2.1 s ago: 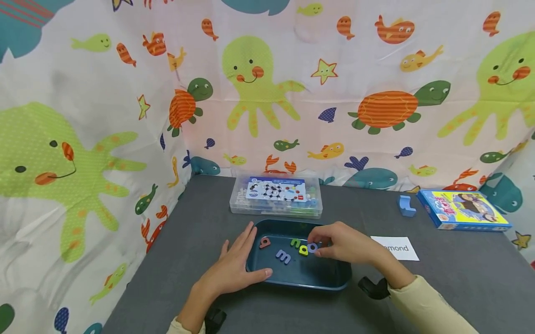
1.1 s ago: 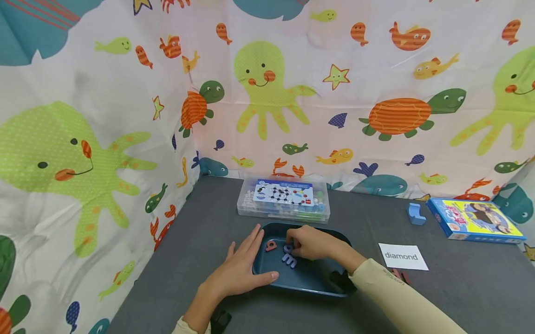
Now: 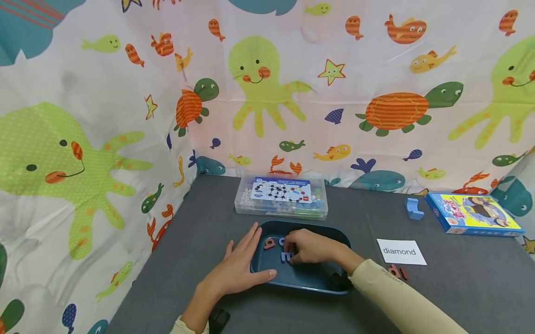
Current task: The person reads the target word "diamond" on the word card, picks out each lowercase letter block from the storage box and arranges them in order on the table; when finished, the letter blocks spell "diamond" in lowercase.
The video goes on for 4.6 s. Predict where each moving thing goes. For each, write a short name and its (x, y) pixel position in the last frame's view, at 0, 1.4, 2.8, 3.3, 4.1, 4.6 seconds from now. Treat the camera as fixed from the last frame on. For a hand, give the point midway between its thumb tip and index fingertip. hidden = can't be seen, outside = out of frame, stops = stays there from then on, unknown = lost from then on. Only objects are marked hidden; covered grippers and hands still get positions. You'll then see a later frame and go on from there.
blue letter m block: (287, 257) (325, 241) (403, 262) (424, 269) (418, 273) (416, 272)
right hand: (289, 257) (325, 239) (402, 258) (424, 263) (419, 265) (417, 266)

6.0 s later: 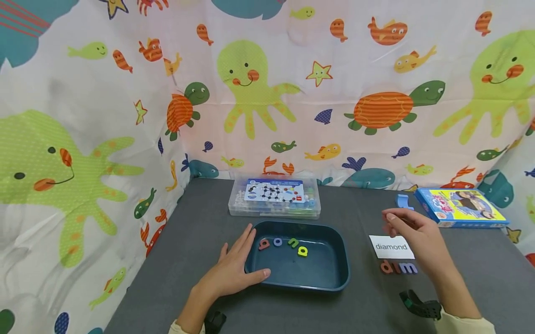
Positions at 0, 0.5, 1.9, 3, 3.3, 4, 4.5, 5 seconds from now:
blue letter o block: (278, 242) (278, 242) (277, 243) (279, 251) (280, 253) (276, 248) stops
right hand: (385, 213) (342, 199) (277, 237) (278, 251) (278, 255) (276, 247) (284, 243) (273, 250)

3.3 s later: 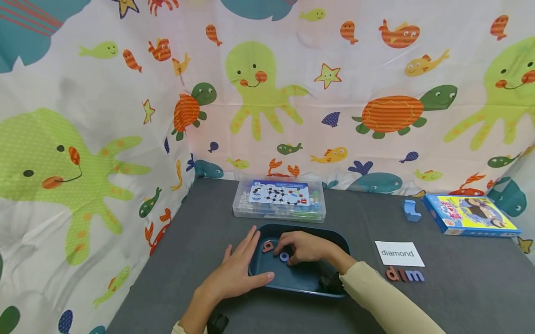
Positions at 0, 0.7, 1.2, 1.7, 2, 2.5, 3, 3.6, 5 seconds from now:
blue letter o block: (284, 256) (280, 250) (277, 255) (278, 252) (281, 256) (278, 262) (279, 258) (292, 250) (352, 248)
right hand: (283, 258) (280, 250) (288, 246) (277, 253) (281, 256) (280, 260) (281, 259) (293, 250) (352, 249)

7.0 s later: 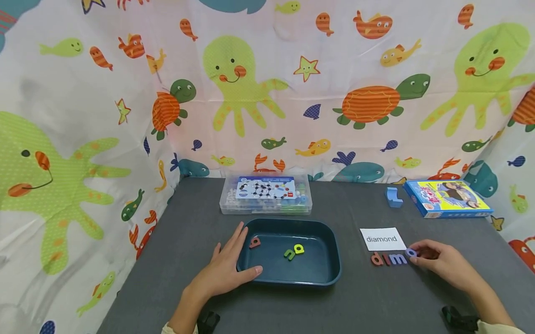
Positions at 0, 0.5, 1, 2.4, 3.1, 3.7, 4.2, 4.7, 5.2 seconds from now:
right hand: (409, 252) (410, 256) (410, 250) (356, 200) (318, 207) (292, 220) (278, 232) (283, 242) (286, 248)

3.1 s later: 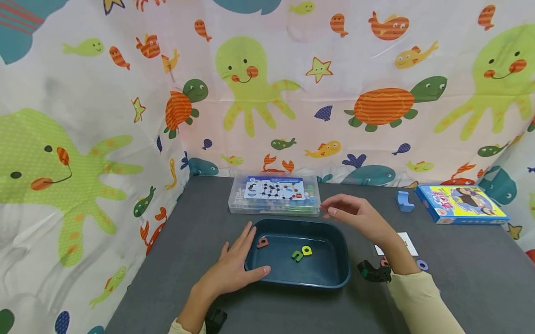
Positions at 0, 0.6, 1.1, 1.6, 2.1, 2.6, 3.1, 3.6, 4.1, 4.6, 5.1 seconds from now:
green letter n block: (297, 256) (297, 256) (297, 256) (297, 256) (296, 256) (297, 256) (298, 256) (296, 252) (293, 245) (296, 229) (307, 217)
right hand: (328, 209) (301, 222) (287, 232) (292, 243) (294, 249) (297, 254) (299, 257) (296, 254) (292, 246) (297, 229) (308, 218)

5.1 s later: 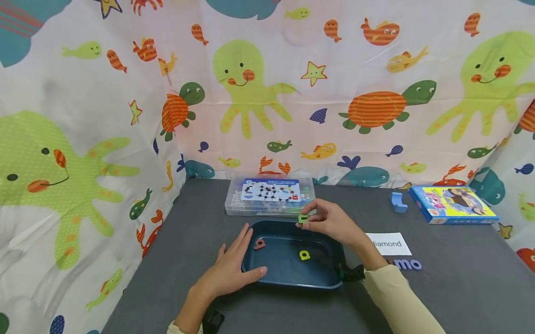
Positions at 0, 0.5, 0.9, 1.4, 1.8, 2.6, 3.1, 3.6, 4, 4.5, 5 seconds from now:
green letter n block: (303, 218) (326, 217) (347, 217) (368, 226) (394, 227) (423, 243) (429, 254) (429, 257) stops
right hand: (304, 219) (326, 217) (344, 218) (366, 226) (388, 228) (416, 241) (426, 248) (425, 252) (424, 257) stops

